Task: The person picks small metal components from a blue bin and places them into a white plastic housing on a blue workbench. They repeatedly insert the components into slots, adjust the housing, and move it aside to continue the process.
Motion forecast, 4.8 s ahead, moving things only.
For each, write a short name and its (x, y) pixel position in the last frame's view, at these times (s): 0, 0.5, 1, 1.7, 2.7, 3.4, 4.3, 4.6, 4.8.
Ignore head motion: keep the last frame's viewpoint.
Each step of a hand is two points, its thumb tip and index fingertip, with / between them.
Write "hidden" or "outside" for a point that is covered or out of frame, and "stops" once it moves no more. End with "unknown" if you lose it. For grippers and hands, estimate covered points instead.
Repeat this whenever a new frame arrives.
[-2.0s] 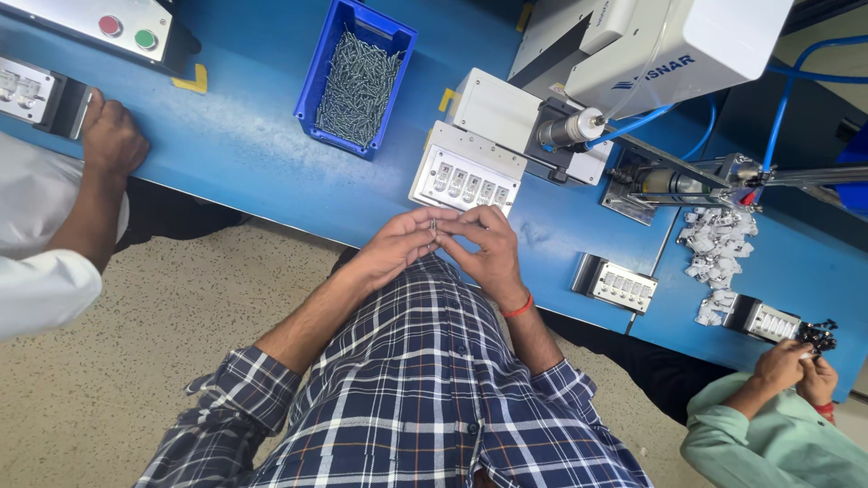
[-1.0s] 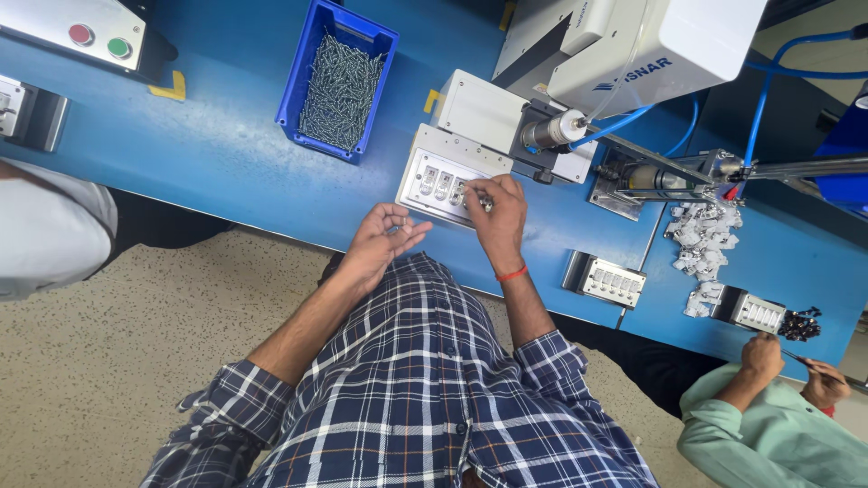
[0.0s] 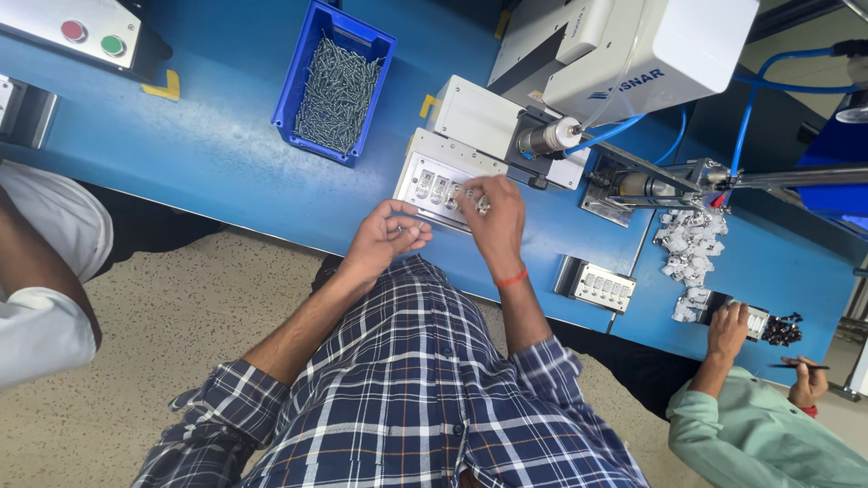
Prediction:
white five-slot plate: (452, 192) (452, 192) (452, 192) (452, 192) (448, 196) (406, 185) (316, 95) (318, 83) (324, 75)
bunch of small metal springs: (401, 230) (419, 232) (395, 228) hidden hidden hidden hidden hidden hidden
left hand: (415, 229)/(417, 213) (423, 231)/(428, 213) (397, 229)/(411, 212) (415, 233)/(437, 174) (405, 214)/(382, 165) (399, 203)/(400, 187) (313, 89)/(317, 87) (308, 81)/(317, 90) (295, 124)/(288, 137)
right hand: (457, 196)/(466, 189) (435, 237)/(435, 226) (446, 189)/(449, 184) (429, 224)/(430, 212) (431, 191)/(445, 171) (397, 216)/(414, 158) (549, 293)/(568, 257) (572, 303)/(583, 258) (577, 298)/(590, 263)

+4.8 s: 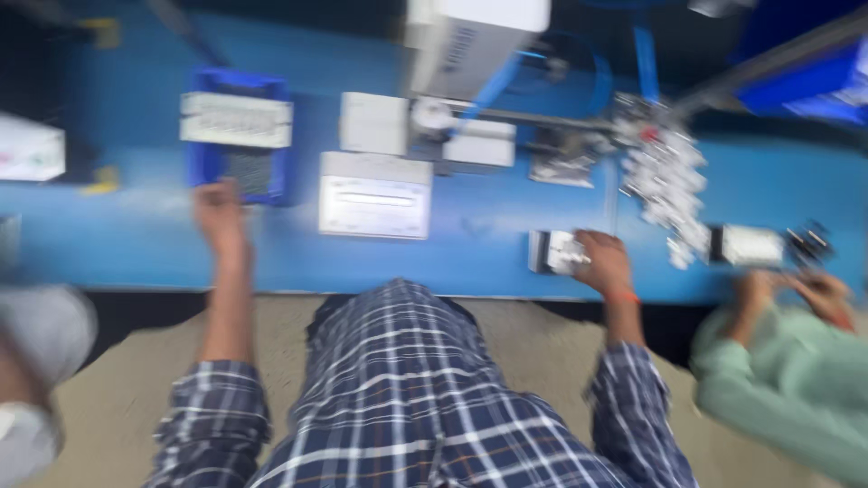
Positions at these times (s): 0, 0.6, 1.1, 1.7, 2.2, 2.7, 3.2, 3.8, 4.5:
white five-slot plate: (580, 253) (378, 200) (395, 201) stops
left hand: (225, 169)/(224, 183) (354, 250)/(319, 212) (361, 268)/(338, 217) (329, 289)/(297, 263) (268, 193)/(262, 182) (271, 153)/(268, 140) (280, 146)/(256, 125) (235, 133)/(257, 130) (272, 144)/(264, 147)
right hand: (571, 269)/(574, 229) (377, 224)/(372, 172) (427, 199)/(438, 175) (485, 59)/(484, 27) (439, 269)/(452, 227) (432, 270)/(448, 225) (428, 270)/(444, 223) stops

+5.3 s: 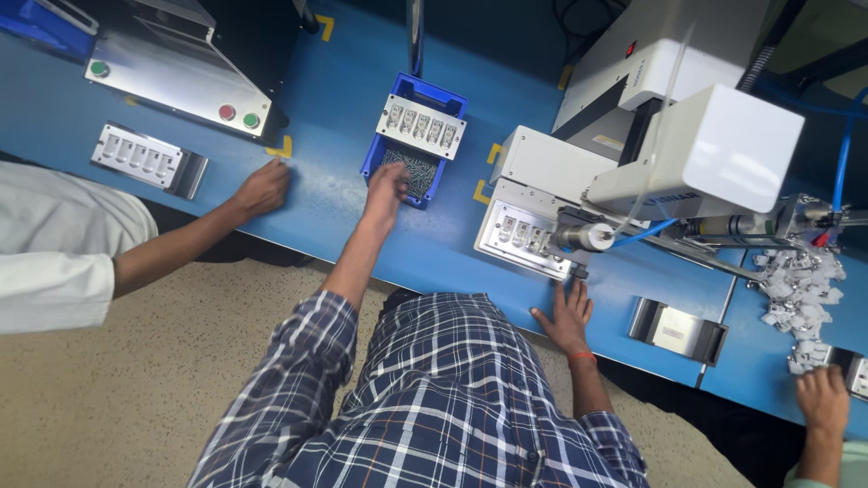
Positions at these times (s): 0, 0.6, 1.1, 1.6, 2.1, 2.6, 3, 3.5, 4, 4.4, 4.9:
white five-slot plate: (137, 156) (137, 156) (137, 156) (137, 156) (137, 156) (137, 156) (137, 156) (137, 156) (137, 156) (137, 156) (408, 252)
bunch of small metal springs: (399, 183) (516, 298) (546, 318) (533, 301) (525, 290) (508, 278) (485, 280) (444, 272) (381, 252) (452, 281) (428, 280)
left hand: (406, 157)/(406, 154) (521, 308)/(528, 269) (548, 320)/(557, 298) (536, 305)/(548, 300) (526, 291)/(535, 280) (508, 284)/(520, 277) (488, 287)/(498, 285) (448, 275)/(456, 273) (376, 231)/(382, 241) (452, 264)/(463, 270) (405, 271)/(411, 268)
right hand: (527, 307)/(558, 272) (539, 308)/(539, 291) (558, 318)/(558, 310) (564, 310)/(567, 300) (529, 314)/(536, 300) (588, 290)/(593, 281) (620, 276)/(621, 271) (515, 323)/(529, 317) (504, 309)/(509, 305) (467, 289)/(470, 278) (458, 286)/(435, 262)

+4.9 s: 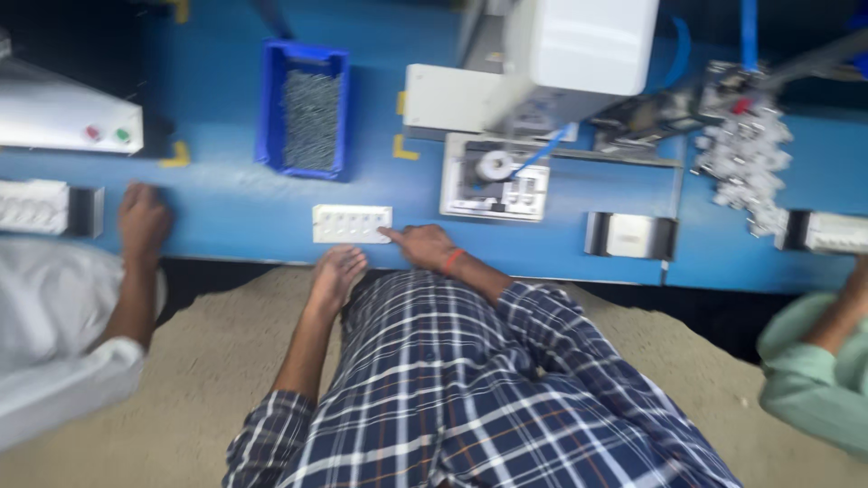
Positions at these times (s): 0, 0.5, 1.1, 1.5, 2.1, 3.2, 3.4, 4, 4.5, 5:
white five-slot plate: (353, 224) (568, 191) (837, 235) stops
bunch of small metal springs: (372, 247) (349, 252) (415, 238) (436, 240) (438, 234) (410, 216) (409, 214) (422, 218) (420, 209) (418, 210)
left hand: (346, 244)/(354, 239) (357, 247)/(362, 241) (426, 239)/(434, 229) (445, 246)/(452, 221) (450, 236)/(455, 232) (425, 216)/(431, 211) (424, 214)/(430, 210) (436, 219)/(444, 217) (431, 210)/(442, 203) (425, 213)/(430, 200)
right hand: (404, 245)/(374, 227) (583, 206)/(586, 202) (474, 264)/(472, 259) (450, 248)/(448, 231) (453, 236)/(454, 226) (487, 180)/(488, 174) (483, 180)/(485, 177) (472, 200)/(470, 187) (474, 192)/(475, 185) (472, 180)/(474, 175)

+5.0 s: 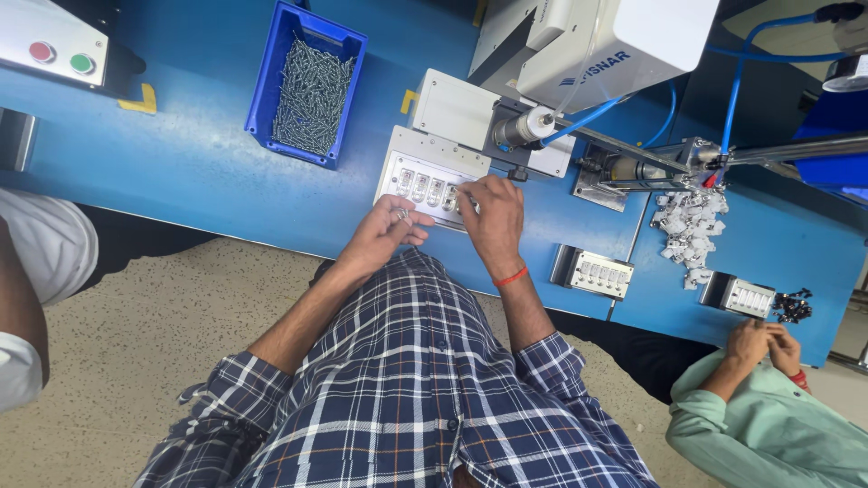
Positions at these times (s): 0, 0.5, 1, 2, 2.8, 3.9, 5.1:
bunch of small metal springs: (401, 214) (404, 220) (410, 220) (384, 212) (412, 218) hidden hidden
left hand: (408, 218)/(414, 207) (416, 223)/(415, 217) (418, 224)/(417, 222) (395, 206)/(403, 204) (415, 218)/(424, 218) (406, 225)/(408, 192) (393, 218)/(387, 208)
right hand: (459, 196)/(461, 191) (442, 207)/(442, 192) (430, 228)/(421, 217) (445, 190)/(448, 183) (427, 223)/(422, 209) (407, 221)/(407, 210) (427, 214)/(430, 156)

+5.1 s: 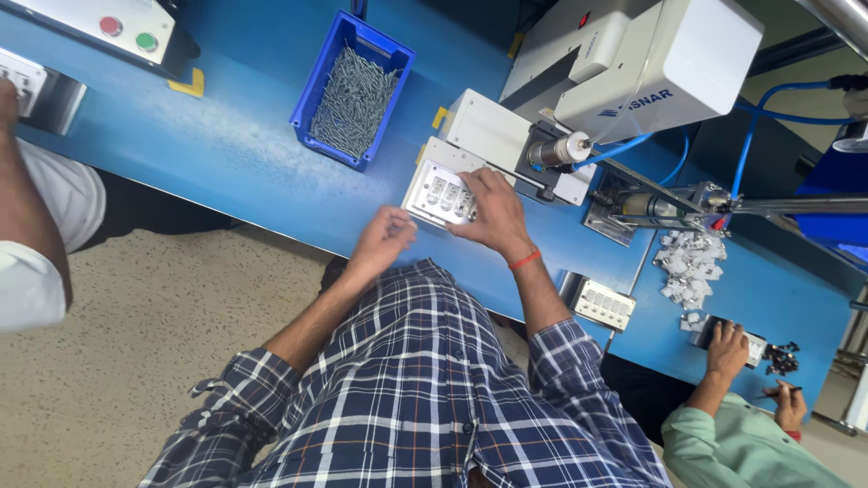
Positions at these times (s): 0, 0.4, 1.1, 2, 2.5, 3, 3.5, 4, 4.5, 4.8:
white five-slot plate: (14, 81) (14, 81) (14, 81) (14, 81) (14, 81) (14, 81) (14, 81) (14, 81) (318, 202) (320, 204)
white five-slot plate: (458, 199) (370, 150) (346, 107) (360, 68) stops
white five-slot plate: (604, 305) (604, 305) (604, 305) (597, 296) (461, 201) (455, 200) stops
left hand: (415, 229)/(410, 219) (363, 156)/(371, 147) (337, 100)/(348, 95) (345, 137)/(322, 121) (409, 242)/(396, 201) (421, 255)/(428, 208) (422, 258)/(422, 207) (381, 258)/(365, 219) (342, 208)/(308, 169) (336, 198)/(285, 172)
right hand: (451, 229)/(461, 175) (393, 228)/(405, 164) (488, 283)/(506, 252) (579, 309)/(593, 271) (450, 227)/(458, 177) (438, 219)/(451, 173) (508, 202)/(525, 188) (588, 100)/(601, 75) (487, 252)/(489, 236) (439, 255)/(442, 235)

